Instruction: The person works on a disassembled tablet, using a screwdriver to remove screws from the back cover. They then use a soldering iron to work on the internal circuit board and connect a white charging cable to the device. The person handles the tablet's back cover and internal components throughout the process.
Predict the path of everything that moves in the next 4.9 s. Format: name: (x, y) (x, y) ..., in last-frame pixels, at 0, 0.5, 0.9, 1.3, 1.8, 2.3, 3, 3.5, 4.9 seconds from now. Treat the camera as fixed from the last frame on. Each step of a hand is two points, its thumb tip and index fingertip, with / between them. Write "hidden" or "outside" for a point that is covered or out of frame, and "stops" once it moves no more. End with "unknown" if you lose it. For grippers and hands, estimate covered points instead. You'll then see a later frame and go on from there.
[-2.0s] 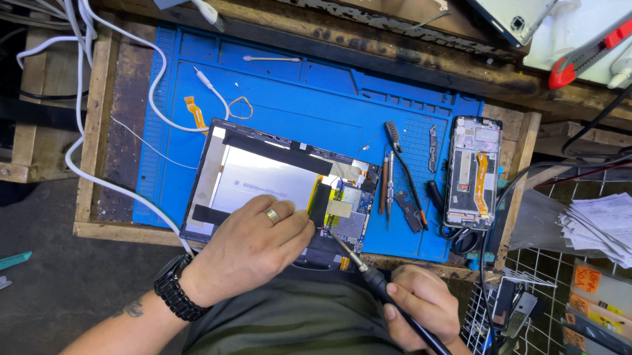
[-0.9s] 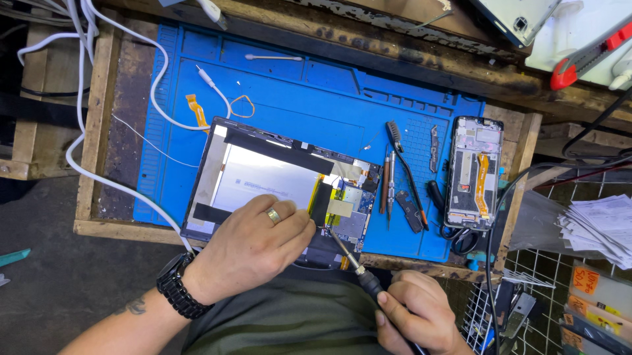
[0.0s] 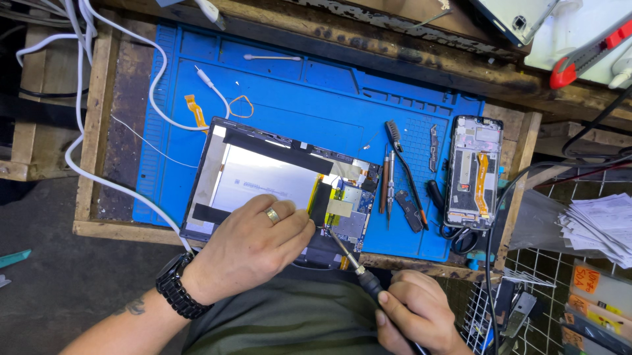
black-handled soldering iron: (374, 287) (439, 277) (524, 242) outside outside outside hidden hidden hidden
metal tweezers: hidden hidden (278, 190) (269, 175) (241, 154) (280, 129) (291, 105) stops
left hand: (296, 241)/(307, 224) (291, 242)/(305, 220) (254, 209)/(270, 184) (246, 200)/(264, 170) (224, 174)/(232, 148) (254, 146)/(275, 123) (279, 260)/(293, 184) (252, 264)/(285, 206) (261, 264)/(277, 220)
right hand: (381, 309)/(385, 297) (446, 300)/(461, 280) (540, 275)/(548, 262) outside outside outside outside (435, 268)/(432, 250) outside/(404, 345)

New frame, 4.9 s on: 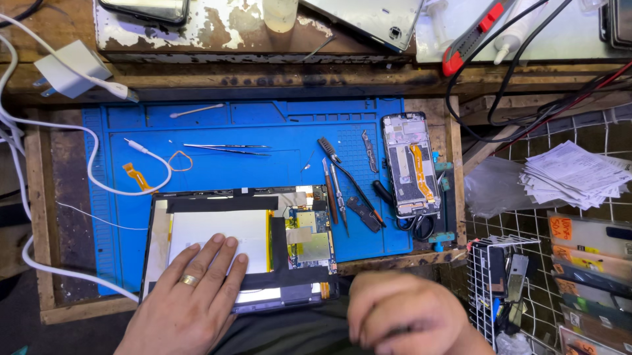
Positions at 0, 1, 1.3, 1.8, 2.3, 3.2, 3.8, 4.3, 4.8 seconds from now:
opened tablet with exposed battery: (240, 251) (244, 281) (240, 287) (237, 289) (229, 265) (217, 218) (207, 206) (207, 204) (216, 190)
left hand: (233, 303)/(237, 256) (192, 315)/(202, 286) (181, 326)/(180, 293) (167, 307)/(167, 277) (149, 298)/(152, 263) (141, 267)/(138, 243) (99, 269)/(131, 223) (91, 269)/(128, 223) (96, 259)/(122, 220)
right hand: (381, 347)/(372, 337) (335, 229)/(332, 206) (348, 239)/(347, 223) (353, 270)/(380, 262) (344, 255)/(356, 251) (341, 194)/(348, 187) (337, 171)/(344, 163) (335, 168)/(341, 159) unknown

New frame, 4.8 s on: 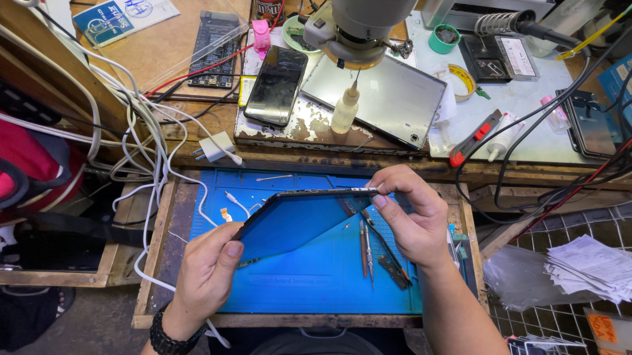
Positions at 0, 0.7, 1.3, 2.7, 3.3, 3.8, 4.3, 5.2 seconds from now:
opened tablet with exposed battery: (298, 219) (298, 219) (293, 212) (288, 211) (287, 217) (288, 224) (296, 257) (311, 287)
left hand: (240, 240)/(247, 227) (239, 239)/(246, 227) (235, 237)/(242, 227) (234, 239)/(243, 233) (231, 242)/(243, 233) (232, 248)/(239, 233) (231, 279)/(250, 255) (250, 316)/(261, 278)

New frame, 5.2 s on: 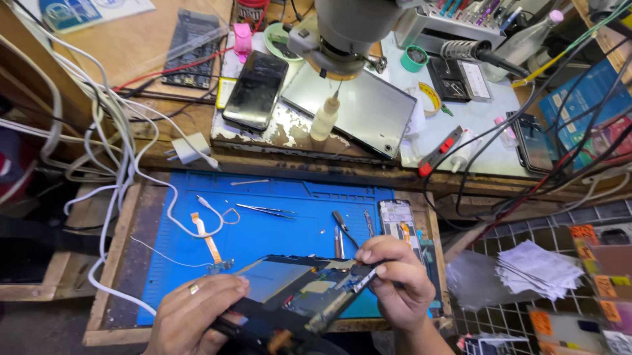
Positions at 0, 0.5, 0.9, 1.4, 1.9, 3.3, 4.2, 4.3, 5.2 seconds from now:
opened tablet with exposed battery: (291, 296) (306, 326) (297, 321) (274, 296) (271, 293) (261, 289) stops
left hand: (228, 328)/(238, 288) outside/(275, 322) outside/(280, 332) (261, 348)/(264, 311) (260, 348)/(262, 311) (256, 344)/(254, 306) (244, 332)/(249, 314) (244, 331)/(248, 313) (187, 354)/(134, 336)
right hand: (371, 279)/(380, 270) (398, 310)/(395, 293) (388, 309)/(379, 293) (358, 287)/(344, 268) (355, 283)/(341, 262) (345, 284)/(341, 265) (398, 230)/(399, 214) (427, 194)/(429, 178) (455, 132)/(443, 128)

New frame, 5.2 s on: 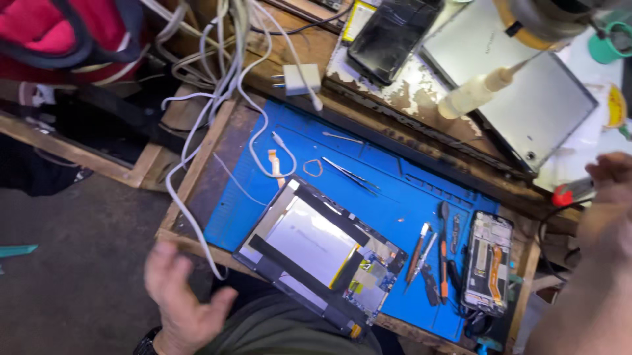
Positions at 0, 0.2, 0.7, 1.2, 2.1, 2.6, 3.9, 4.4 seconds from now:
thick white charging cable: (186, 212) (186, 212) (131, 250) (219, 302) (256, 258) (250, 246) (249, 242) (246, 243)
left hand: (235, 289)/(197, 254) (202, 284)/(168, 254) (205, 279)/(208, 274) outside outside (358, 351)/(391, 322) (352, 345)/(378, 324) (351, 347)/(376, 329)
right hand: outside/(625, 161) (580, 204)/(576, 195) (503, 280)/(508, 260) outside (403, 354)/(390, 342) (385, 353)/(387, 339) (385, 345)/(376, 337) (384, 344)/(375, 337)

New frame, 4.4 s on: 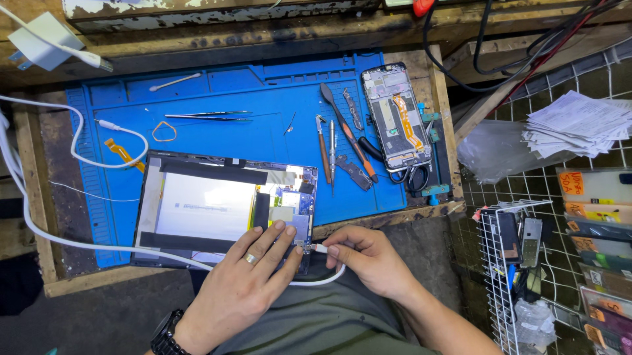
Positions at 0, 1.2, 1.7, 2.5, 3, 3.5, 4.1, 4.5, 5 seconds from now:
opened tablet with exposed battery: (225, 211) (225, 211) (225, 211) (225, 211) (225, 211) (225, 211) (97, 179) (61, 174) (247, 212)
thick white charging cable: (123, 248) (122, 251) (137, 250) (135, 253) (122, 257) (120, 261) outside outside (133, 275)
left hand: (279, 277)/(295, 246) (278, 278)/(293, 248) (273, 280)/(281, 254) (272, 286)/(277, 260) (275, 284)/(281, 259) (278, 292)/(282, 264) outside outside (286, 309)/(287, 277)
right hand: (332, 250)/(324, 248) (329, 254)/(323, 251) (335, 257)/(327, 248) (330, 255)/(321, 249) (326, 257)/(318, 253) (336, 258)/(322, 246) (172, 154)/(133, 69) (146, 167)/(108, 91) (321, 179)/(281, 171)

